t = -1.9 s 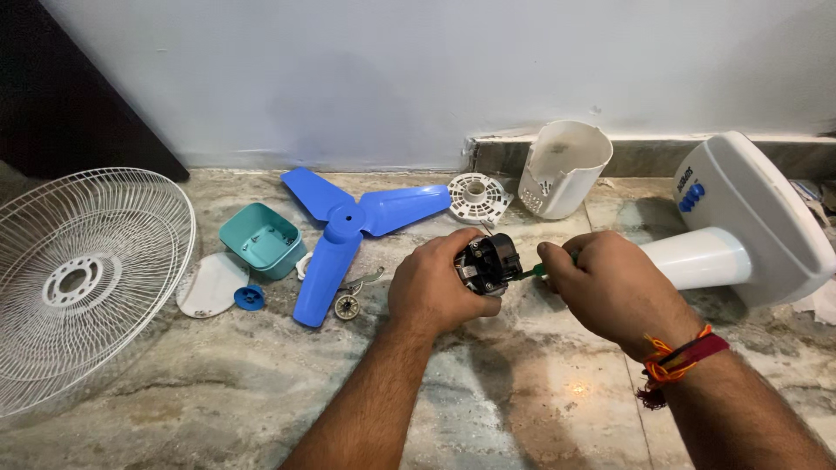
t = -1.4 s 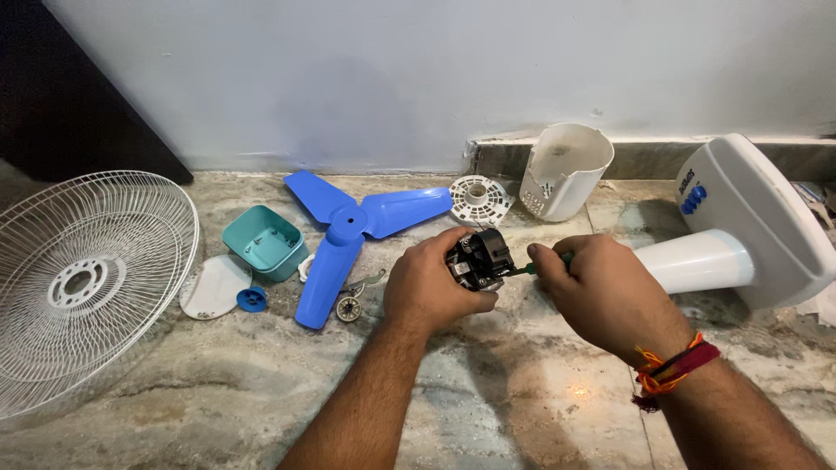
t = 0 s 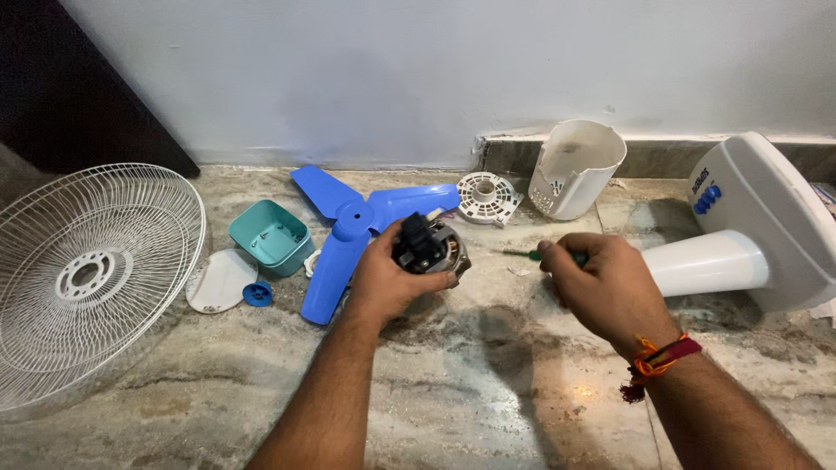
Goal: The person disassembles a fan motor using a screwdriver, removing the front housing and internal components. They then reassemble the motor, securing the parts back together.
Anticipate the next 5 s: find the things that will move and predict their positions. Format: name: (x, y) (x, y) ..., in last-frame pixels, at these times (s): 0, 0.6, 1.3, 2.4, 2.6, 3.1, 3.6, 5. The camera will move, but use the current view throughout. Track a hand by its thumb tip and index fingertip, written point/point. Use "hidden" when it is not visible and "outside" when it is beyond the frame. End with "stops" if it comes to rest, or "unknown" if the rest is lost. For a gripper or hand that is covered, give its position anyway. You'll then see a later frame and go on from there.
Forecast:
fan motor: (431, 251) (424, 266) (432, 252) (435, 251) (431, 250) (447, 248) (453, 239) (467, 248)
green-handled screwdriver: (537, 255) (523, 269) (538, 222) (532, 224) (531, 225) (532, 227) (536, 241) (519, 245)
left hand: (451, 280)/(424, 225) (435, 303)/(422, 241) (387, 271)/(431, 214) (387, 243)/(427, 224) (386, 242)/(426, 228) (443, 256)/(442, 230) (479, 271)/(438, 211) (485, 285)/(451, 219)
right hand: (542, 248)/(545, 265) (522, 268)/(528, 278) (552, 225)/(542, 230) (544, 228)/(535, 235) (545, 230)/(535, 235) (544, 232)/(536, 237) (523, 244)/(531, 244) (521, 232)/(535, 235)

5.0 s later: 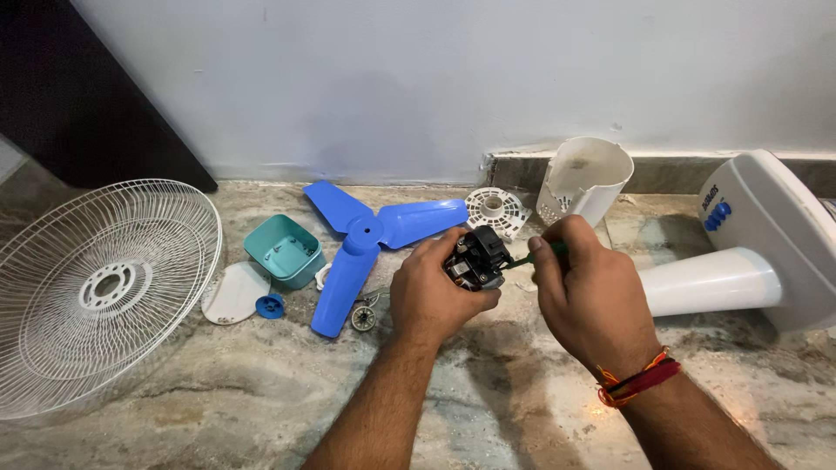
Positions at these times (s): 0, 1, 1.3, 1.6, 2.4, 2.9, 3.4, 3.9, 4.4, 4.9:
green-handled screwdriver: (529, 258) (525, 267) (528, 258) (517, 260) (518, 263) (510, 259) (508, 253) (513, 248) (510, 251) (531, 276)
left hand: (495, 297)/(462, 231) (495, 311)/(482, 249) (492, 299)/(470, 238) (489, 297)/(459, 232) (489, 301)/(469, 240) (487, 303)/(462, 236) (487, 298)/(447, 232) stops
right hand: (531, 245)/(545, 248) (528, 256)/(547, 251) (526, 259)/(538, 246) (524, 248)/(522, 213) (521, 246)/(511, 203) (510, 246)/(524, 230) (511, 245)/(514, 224) (523, 244)/(517, 219) (520, 240)/(517, 232) (543, 250)/(519, 235)

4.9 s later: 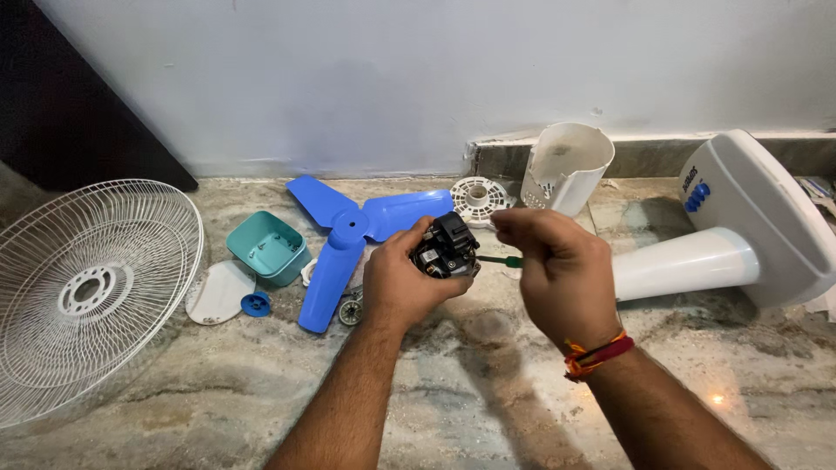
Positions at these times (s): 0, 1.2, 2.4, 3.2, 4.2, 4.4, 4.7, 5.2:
green-handled screwdriver: (512, 261) (515, 360) (549, 267) (535, 274) (492, 354) (507, 317) (534, 246) (527, 221)
left hand: (469, 283)/(424, 219) (479, 284)/(445, 220) (472, 278)/(426, 217) (473, 277)/(431, 216) (472, 279)/(433, 219) (473, 281)/(438, 221) (474, 278)/(432, 217) (483, 287)/(449, 223)
right hand: (524, 235)/(499, 221) (483, 267)/(490, 269) (553, 243)/(557, 199) (553, 263)/(537, 255) (510, 342)/(485, 327) (507, 311)/(496, 301) (539, 245)/(555, 239) (527, 213)/(536, 174)

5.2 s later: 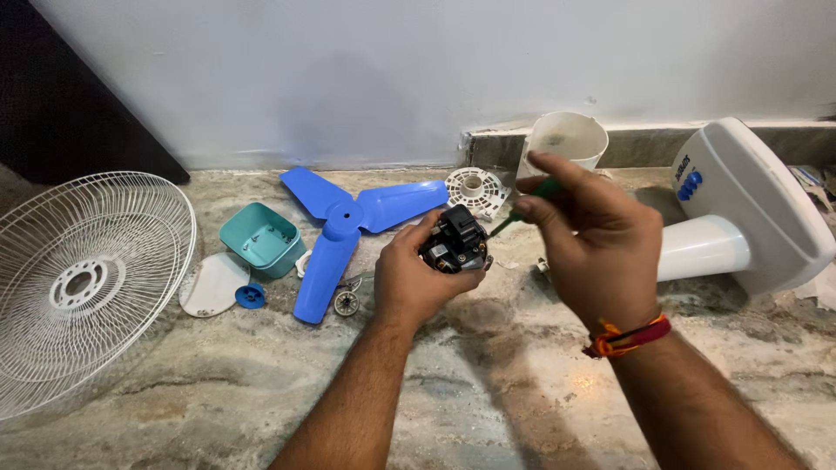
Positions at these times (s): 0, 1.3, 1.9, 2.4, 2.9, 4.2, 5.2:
green-handled screwdriver: (522, 209) (505, 207) (501, 214) (506, 208) (508, 210) (525, 241) (516, 255)
right hand: (522, 201)/(532, 161) (490, 219)/(497, 187) (498, 213)/(499, 185) (489, 214)/(497, 188) (502, 209)/(497, 182) (490, 248)/(502, 240) (484, 253)/(491, 253)

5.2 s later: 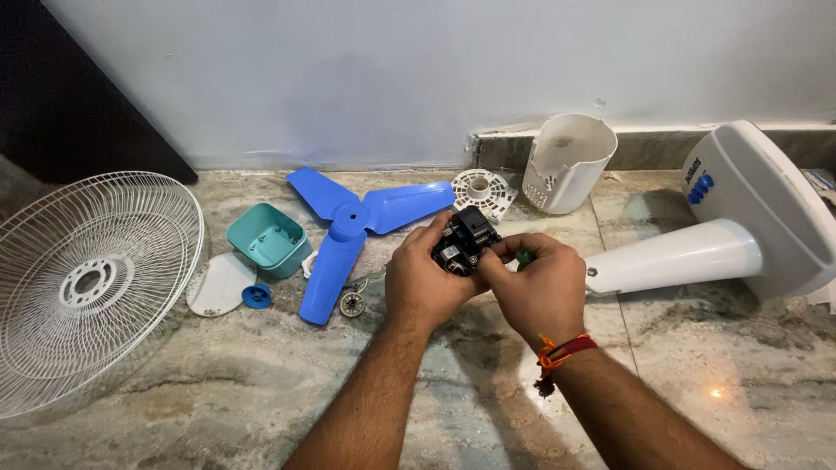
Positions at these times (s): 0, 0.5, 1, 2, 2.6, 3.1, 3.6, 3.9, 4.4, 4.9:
fan motor: (465, 243) (444, 239) (448, 271) (450, 266) (451, 275) stops
green-handled screwdriver: (524, 258) (535, 301) (536, 291) (529, 277) (525, 267) (520, 267) (523, 266) (531, 259) (530, 248) (511, 283)
small metal screw: hidden hidden hidden (479, 248) (481, 253) (468, 240) (453, 226) (443, 217) (471, 234) (487, 225)
left hand: (495, 276)/(444, 214) (471, 265)/(430, 219) (454, 271)/(438, 277) (449, 264)/(436, 275) (482, 254)/(480, 245) (398, 242)/(386, 244) (361, 216)/(366, 208) (430, 215)/(439, 214) (457, 236)/(467, 229) (467, 229)/(477, 212)
right hand: (491, 256)/(498, 256) (506, 249)/(505, 250) (499, 259)/(502, 263) (489, 256)/(483, 255) (482, 257)/(483, 256) (479, 267)/(480, 255) (489, 265)/(485, 258) (487, 251)/(483, 247) (484, 236)/(477, 237) (502, 225)/(491, 228)

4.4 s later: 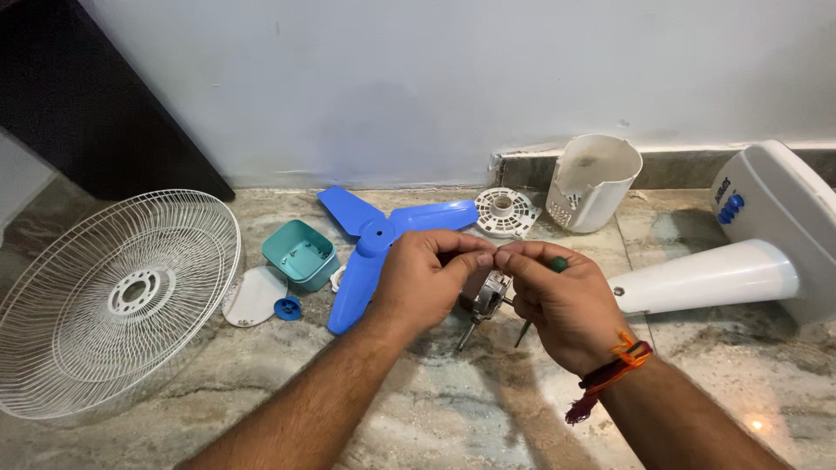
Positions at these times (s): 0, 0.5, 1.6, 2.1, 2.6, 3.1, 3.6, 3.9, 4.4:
fan motor: (487, 294) (487, 294) (487, 294) (471, 282) (482, 286) (473, 291) (468, 291) (489, 289) (497, 293)
green-handled screwdriver: (554, 268) (535, 301) (554, 298) (550, 294) (547, 304) (542, 300) (546, 289) (571, 237) (555, 254)
small metal screw: (496, 252) (512, 244) hidden hidden hidden hidden hidden hidden hidden
left hand: (482, 254)/(492, 248) (493, 247)/(502, 231) (303, 235)/(293, 233) (425, 301)/(421, 254) (452, 293)/(458, 264) (464, 300)/(476, 255) (477, 291)/(470, 257) (497, 287)/(491, 258) (511, 291)/(498, 263)
right hand: (509, 254)/(502, 255) (527, 245)/(515, 248) (515, 279)/(512, 280) (511, 298)/(519, 277) (510, 307)/(517, 287) (506, 297)/(495, 281) (527, 268)/(527, 247) (562, 225)/(564, 197) (548, 231)/(546, 218)

